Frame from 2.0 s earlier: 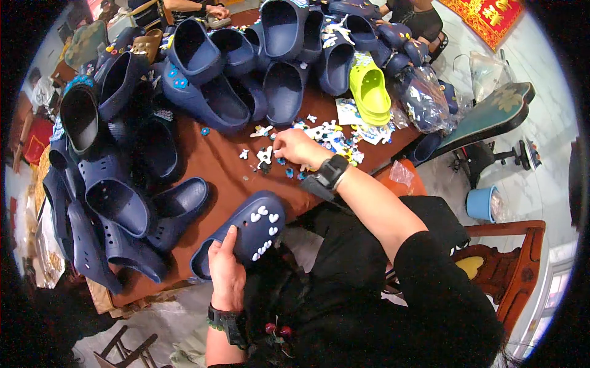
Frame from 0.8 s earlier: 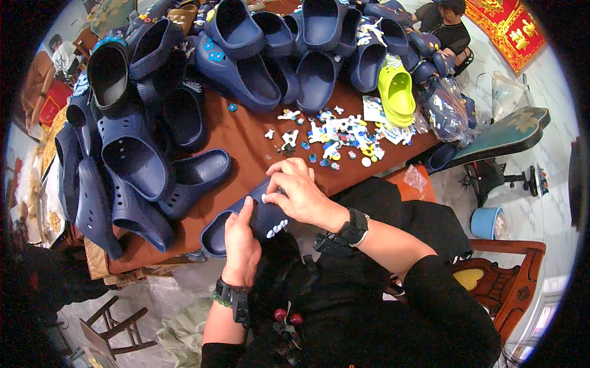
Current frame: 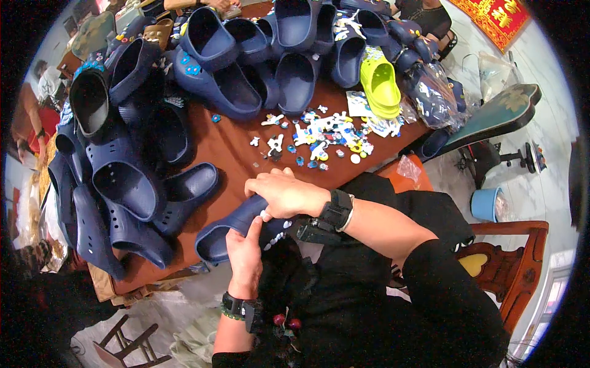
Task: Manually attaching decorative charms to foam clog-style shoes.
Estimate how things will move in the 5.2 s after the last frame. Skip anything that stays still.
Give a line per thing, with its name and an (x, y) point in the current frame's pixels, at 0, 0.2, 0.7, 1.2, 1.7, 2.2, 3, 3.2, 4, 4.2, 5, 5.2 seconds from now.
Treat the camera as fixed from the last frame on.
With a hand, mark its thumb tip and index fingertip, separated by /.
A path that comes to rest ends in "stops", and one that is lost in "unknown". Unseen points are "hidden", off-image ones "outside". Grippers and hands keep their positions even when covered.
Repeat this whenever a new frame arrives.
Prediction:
navy clog with white heart charms: (243, 227) (244, 225) (250, 226) (252, 224) (255, 219) (254, 220) (248, 221) (246, 222) (239, 232) stops
white heart charm: (265, 214) (267, 215) (265, 215) (262, 215) (260, 210) (255, 213) (253, 209) (254, 209) hidden hidden hidden hidden
white heart charm: hidden hidden hidden hidden hidden hidden hidden (338, 117) (246, 215) (246, 213) (250, 216) (252, 218)
left hand: (259, 218)/(259, 209) (262, 218)/(261, 212) (255, 214)/(252, 208) (263, 217)/(258, 212) (259, 212)/(256, 210) (245, 215)/(244, 213) (225, 211)/(239, 210) (228, 211)/(244, 211) (224, 214)/(244, 210) (229, 214)/(244, 212) (244, 220)/(248, 216) (247, 222)/(252, 219)
right hand: (267, 217)/(252, 195) (268, 219)/(257, 195) (266, 216)/(256, 197) (273, 191)/(267, 181) (344, 133)/(332, 124) (348, 126)/(342, 126) (336, 118)/(342, 113) (338, 118)/(340, 113) (251, 218)/(247, 210) (249, 217)/(247, 210) (253, 219)/(246, 203) (255, 222)/(246, 200)

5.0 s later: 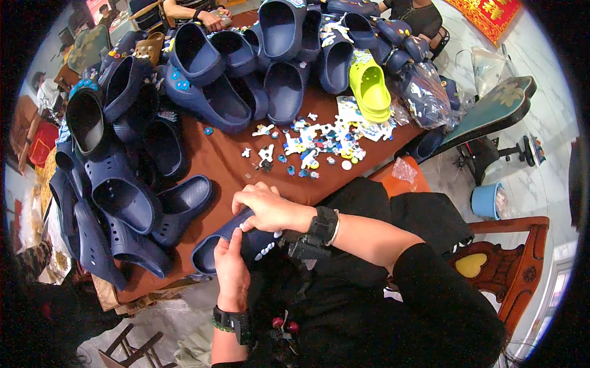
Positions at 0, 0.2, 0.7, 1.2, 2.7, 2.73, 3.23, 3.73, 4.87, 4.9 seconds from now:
navy clog with white heart charms: (237, 240) (234, 241) (240, 230) (241, 226) (193, 158) (185, 148) (138, 32) (158, 71) stops
white heart charm: (243, 226) (245, 228) (237, 217) (230, 211) (167, 148) (156, 137) hidden hidden hidden hidden
left hand: (238, 230)/(241, 226) (240, 232)/(245, 229) (229, 220)/(237, 219) (210, 220)/(227, 216) (211, 208)/(201, 212) (201, 199)/(190, 205) (146, 49)/(133, 65) (153, 77)/(152, 84) (166, 213)/(135, 200) (165, 212)/(135, 198)
right hand: (246, 229)/(239, 214) (248, 232)/(239, 211) (254, 190)/(253, 178) (281, 234)/(283, 237) (281, 253)/(276, 246) (281, 253)/(276, 246) (279, 253)/(275, 245) (278, 258)/(274, 250) (282, 251)/(278, 243) (282, 251)/(278, 243)

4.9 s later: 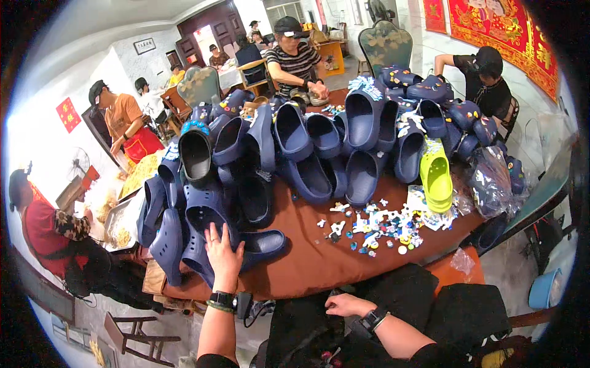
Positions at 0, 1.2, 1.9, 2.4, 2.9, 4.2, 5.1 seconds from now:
navy perforated foam clog: (207, 214) (207, 247) (299, 279) (303, 275) (300, 275) (300, 275) (295, 276)
small round charm with pink trim: hidden hidden hidden hidden hidden (352, 271) (332, 263)
left hand: (242, 246)/(222, 226) (197, 293)/(186, 274) (250, 299)/(260, 290) (289, 287)/(281, 272) (298, 264)/(297, 266) (300, 265)/(295, 268) (305, 270)/(301, 271)
right hand: (327, 312)/(327, 306) (329, 315)/(328, 308) (327, 316)/(328, 310) (326, 317)/(326, 309) (352, 272)/(356, 269) (352, 273)/(351, 264) (334, 264)/(334, 259)

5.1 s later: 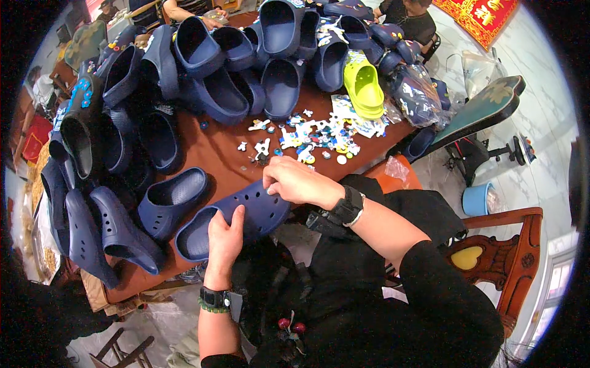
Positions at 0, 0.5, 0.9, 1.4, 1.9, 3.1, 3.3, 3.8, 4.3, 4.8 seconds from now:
small round charm with pink trim: hidden hidden hidden hidden (282, 148) (274, 201) (273, 200) (273, 195) stops
right hand: (271, 191)/(270, 185) (270, 183)/(262, 173) (270, 185)/(255, 162) (281, 154)/(283, 146) (283, 149)/(280, 145) (276, 200)/(267, 175) (274, 200)/(264, 173) (303, 159)/(302, 148) (300, 166)/(299, 162) (316, 137)/(312, 129)

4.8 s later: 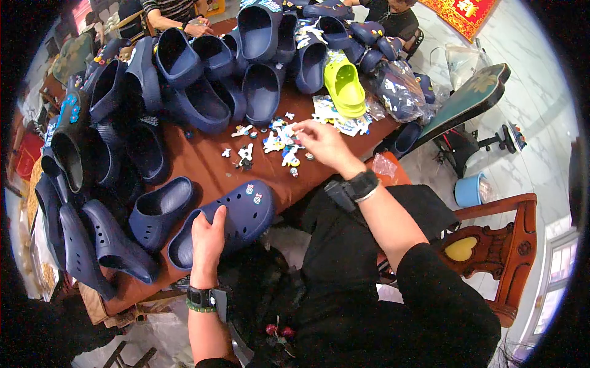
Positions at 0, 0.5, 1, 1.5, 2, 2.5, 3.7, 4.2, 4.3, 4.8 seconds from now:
navy perforated foam clog: (224, 224) (223, 223) (222, 224) (224, 223) (224, 224) (224, 223) (220, 225) (223, 216) (220, 215) (218, 212)
small round charm with pink trim: (250, 190) (250, 188) (250, 189) (250, 190) (249, 189) (250, 188) hidden (236, 177) (232, 173) (233, 171)
small round charm with pink trim: (257, 199) (258, 197) (257, 199) (257, 199) (256, 199) (258, 197) hidden (245, 184) (241, 180) (243, 177)
small round charm with pink trim: (295, 132) (263, 213) (256, 211) (255, 213) (254, 214) (255, 212) hidden (245, 199) (242, 194) (244, 192)
small round charm with pink trim: (294, 171) (294, 171) (294, 171) (294, 171) (294, 172) (293, 172) hidden (239, 215) (238, 210) (239, 209)
small round charm with pink trim: (310, 155) (310, 155) (310, 155) (310, 155) (310, 155) (310, 155) (310, 155) (310, 155) (309, 152) (294, 157)
left hand: (221, 208)/(217, 214) (222, 207)/(220, 211) (223, 209)/(218, 213) (223, 210)/(218, 215) (219, 209)/(215, 215) (221, 208)/(219, 214) (225, 212)/(225, 212) (217, 205)/(217, 205) (214, 201)/(215, 202) (208, 206)/(215, 204)
right hand: (297, 139)/(294, 132) (267, 216)/(268, 209) (256, 217)/(262, 205) (257, 216)/(265, 199) (289, 181)/(295, 173) (292, 176)/(298, 171) (249, 222)/(234, 197) (309, 151)/(311, 146) (309, 152)/(313, 148) (294, 162)/(295, 159)

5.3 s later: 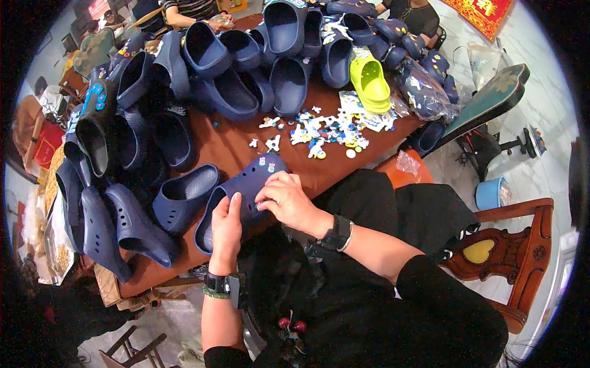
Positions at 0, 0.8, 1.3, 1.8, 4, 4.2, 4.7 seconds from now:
navy perforated foam clog: (241, 201) (244, 202) (246, 200) (247, 199) (245, 200) (251, 197) (253, 204)
small round charm with pink trim: (262, 161) (261, 161) (260, 161) (261, 161) (261, 160) (260, 160) (278, 173)
small round charm with pink trim: (271, 167) (270, 167) (269, 167) (270, 167) hidden (269, 167) (286, 183)
small round charm with pink trim: hidden hidden (270, 181) (270, 181) hidden (269, 180) (283, 197)
small round charm with pink trim: hidden hidden (265, 197) (266, 197) hidden (264, 196) (276, 212)
small round charm with pink trim: (257, 205) (254, 203) (255, 201) (256, 201) hidden (254, 200) (266, 215)
small round charm with pink trim: hidden hidden hidden hidden (248, 205) (246, 205) (257, 219)
left hand: (237, 195)/(246, 196) (238, 196)/(244, 193) (235, 195)/(240, 194) (236, 197)/(242, 195) (233, 190)/(240, 197) (225, 177)/(238, 182) (247, 192)/(245, 200)
right hand: (260, 210)/(261, 204) (257, 196)/(251, 169) (317, 146)/(310, 140) (320, 142)/(318, 139) (256, 201)/(251, 179) (289, 167)/(291, 157) (327, 143)/(324, 136)

